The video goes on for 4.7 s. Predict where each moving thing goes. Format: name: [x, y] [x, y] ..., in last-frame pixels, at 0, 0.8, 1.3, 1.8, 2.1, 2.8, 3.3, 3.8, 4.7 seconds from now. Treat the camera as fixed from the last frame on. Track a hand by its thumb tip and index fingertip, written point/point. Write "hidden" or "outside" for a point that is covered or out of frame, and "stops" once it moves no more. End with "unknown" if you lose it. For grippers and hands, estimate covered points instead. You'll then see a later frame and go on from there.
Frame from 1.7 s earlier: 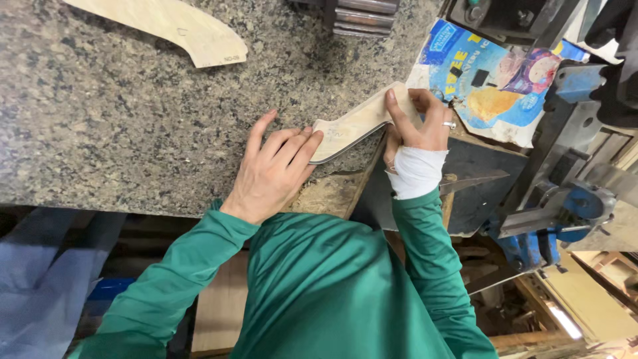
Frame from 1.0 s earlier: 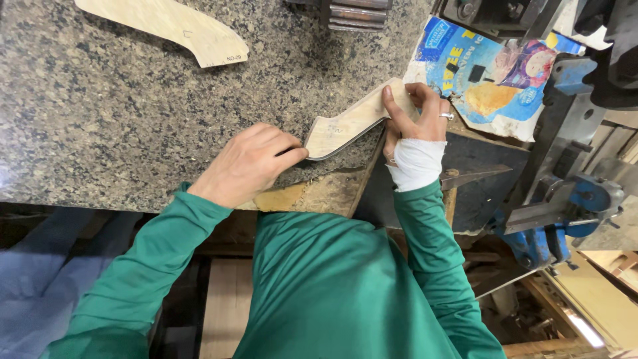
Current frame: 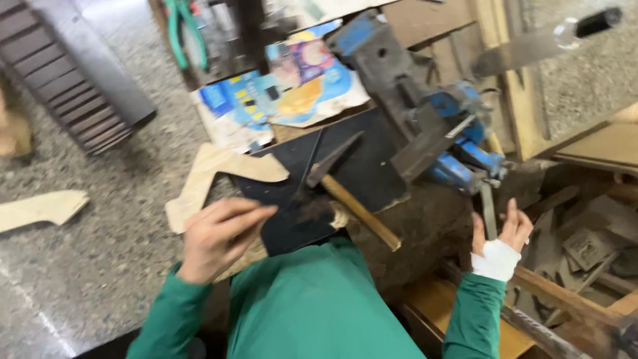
L-shaped plywood template: [207, 165] [207, 165] [207, 165] [207, 165] [207, 165] [207, 165] [207, 165] [207, 165] [197, 147]
bent blue steel strip: [304, 182] [456, 52] [457, 58] [461, 47] [450, 51] [465, 66] [417, 130] [201, 176] [207, 163]
long steel bender lever: [488, 211] [452, 247] [439, 233] [445, 231] [435, 230] [448, 233] [481, 218] [490, 213] [490, 213]
left hand: [258, 222]/[268, 211] [421, 98]/[430, 88] [418, 98]/[430, 88] [418, 94]/[425, 84] [415, 96]/[422, 88] [412, 97]/[440, 87] [339, 169]/[368, 159] [144, 258]/[152, 243] [181, 215]/[164, 193]
right hand: [475, 217]/[510, 202] [498, 298]/[497, 289] [477, 280]/[480, 276] [479, 278]/[480, 276] [472, 278]/[475, 276] [483, 276]/[488, 272] [505, 225]/[514, 219] [238, 206]/[224, 187] [229, 159]/[207, 142]

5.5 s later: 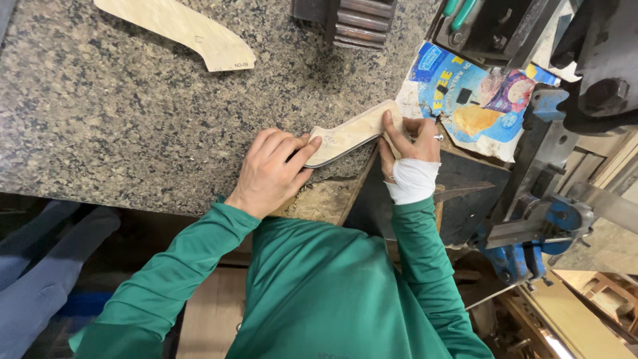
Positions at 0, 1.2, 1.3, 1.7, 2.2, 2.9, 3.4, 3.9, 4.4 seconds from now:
L-shaped plywood template: [380, 119] [377, 121] [377, 121] [375, 120] [376, 122] [393, 128] stops
bent blue steel strip: [373, 140] [374, 144] [374, 143] [374, 142] [374, 143] [477, 244] outside [628, 197] [614, 196]
long steel bender lever: [490, 293] [490, 293] [490, 293] [490, 293] [490, 293] [490, 293] [446, 283] [433, 281] [440, 270]
left hand: [308, 171]/[317, 139] [279, 177]/[298, 164] [275, 179]/[298, 166] [277, 180]/[300, 168] [282, 184]/[301, 172] [422, 264]/[443, 258] [593, 247]/[603, 239] [571, 214]/[583, 210] [569, 208]/[584, 206]
right hand: [380, 142]/[384, 113] [384, 141]/[384, 115] [385, 140]/[384, 114] [382, 143]/[383, 116] [383, 146]/[385, 119] [553, 315]/[572, 319] [433, 313]/[430, 312] [437, 318]/[436, 317] [438, 315]/[439, 311]

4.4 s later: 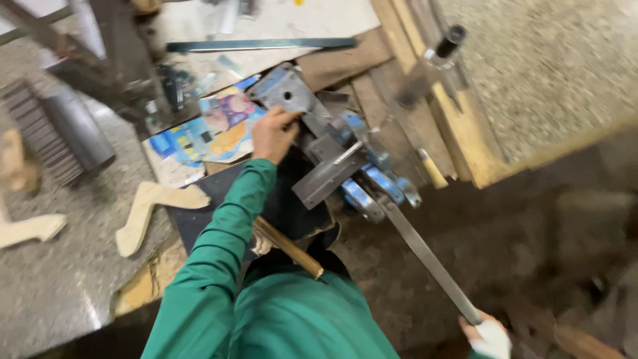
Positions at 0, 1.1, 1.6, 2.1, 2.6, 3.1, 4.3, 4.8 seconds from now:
L-shaped plywood template: [149, 193] [149, 193] [141, 180] [115, 193] [80, 212] [95, 217] [135, 202] [180, 194]
bent blue steel strip: [302, 88] [85, 224] [106, 192] [76, 206] [6, 238] [7, 255] [25, 283] [111, 147]
long steel bender lever: [431, 261] [419, 244] stops
left hand: [294, 123]/[298, 111] [26, 270]/[33, 258] [81, 235]/[69, 221] [59, 230]/[49, 220] outside outside [28, 253]/[8, 220] outside
right hand: [461, 317]/[475, 312] [122, 220]/[107, 197] [138, 184]/[98, 170] [95, 199]/[72, 179] [42, 230]/[17, 197] [57, 240]/[43, 205] [82, 241]/[75, 226] [120, 202]/[124, 208]

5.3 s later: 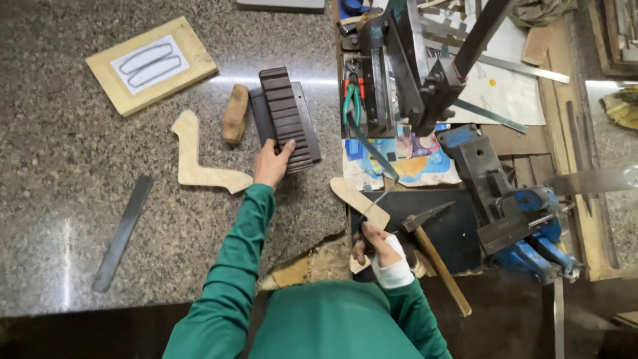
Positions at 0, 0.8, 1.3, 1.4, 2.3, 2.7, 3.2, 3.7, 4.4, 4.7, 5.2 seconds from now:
bent blue steel strip: [394, 179] [345, 275] [323, 174] [345, 172] [306, 156] [307, 153] [305, 154] [303, 150] [299, 145] stops
grooved dark metal block: [286, 120] [289, 150] stops
flat steel bar: [123, 233] [123, 233] [123, 233] [123, 233] [133, 203] [178, 197] [301, 195] [301, 193] [299, 192] stops
wooden-handled hammer: [435, 259] [435, 259] [435, 259] [435, 259] [435, 259] [435, 259] [435, 259] [435, 259] [395, 263] [350, 232] [390, 238]
left hand: [294, 138]/[279, 141] [332, 272]/[325, 262] [285, 206]/[280, 198] [240, 181]/[233, 174] [127, 237]/[104, 234] [153, 232]/[151, 225] [259, 213]/[266, 200] stops
right hand: [369, 222]/[358, 238] [359, 249]/[362, 261] [314, 228]/[311, 241] [310, 218]/[311, 232] [308, 205]/[309, 219] [312, 206]/[310, 219] [312, 207]/[310, 219] [315, 208]/[313, 216] [384, 262]/[387, 256] [348, 263]/[360, 225] [368, 264]/[384, 242]

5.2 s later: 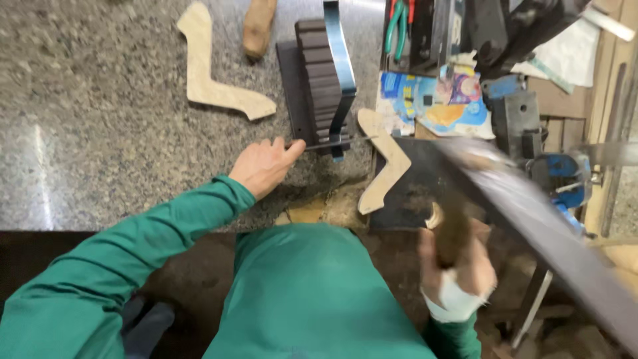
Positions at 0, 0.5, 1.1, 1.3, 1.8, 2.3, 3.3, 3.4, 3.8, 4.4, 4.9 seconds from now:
L-shaped plywood template: [397, 162] [397, 162] [397, 162] [397, 162] [397, 162] [397, 162] [373, 209] [374, 210] [390, 230] [394, 226] [402, 231]
bent blue steel strip: [348, 91] [348, 91] [348, 91] [348, 91] [339, 89] [398, 192] [365, 241] [364, 250] [384, 289] [383, 293] [387, 279]
flat steel bar: [332, 144] [330, 143] [332, 146] [304, 148] [218, 174] [203, 183] stops
wooden-handled hammer: [456, 209] [455, 193] [418, 201] [438, 209] [445, 194] stops
left hand: [279, 160]/[294, 146] [280, 164]/[294, 149] [281, 164]/[292, 151] [252, 171]/[261, 157] [186, 190]/[184, 173] [383, 216]/[400, 187] [338, 169]/[348, 141] [347, 185]/[357, 155] [376, 247]/[372, 194] [369, 239]/[373, 179] [393, 246]/[383, 169]
right hand: [423, 233]/[451, 215] [431, 226]/[467, 204] [405, 226]/[433, 192] [426, 220]/[448, 189] [341, 170]/[334, 158] [422, 174]/[406, 160] [373, 222]/[401, 173] [373, 233]/[400, 186] [376, 262]/[430, 226] [375, 267]/[420, 219] [393, 262]/[436, 208]

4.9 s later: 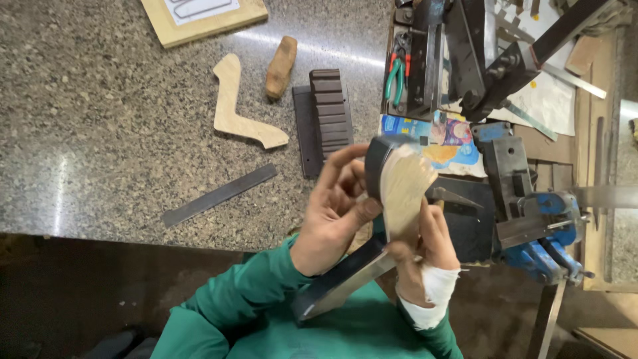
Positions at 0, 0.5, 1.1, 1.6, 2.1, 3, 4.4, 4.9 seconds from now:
bent blue steel strip: [377, 241] [379, 236] [384, 241] [379, 235] [450, 208] [535, 165] [513, 169] [516, 171]
long steel bender lever: [546, 321] [546, 321] [546, 321] [546, 321] [546, 321] [490, 348] [475, 329] [478, 328]
left hand: [379, 205]/[371, 148] [376, 209]/[374, 162] [381, 222]/[384, 177] [378, 217]/[382, 176] [430, 209]/[450, 179] [505, 168]/[519, 163] [481, 171]/[499, 167] [484, 169]/[506, 168]
right hand: [385, 241]/[419, 194] [410, 225]/[413, 196] [413, 235]/[425, 204] [410, 227]/[409, 201] [415, 218]/[421, 205] outside stops

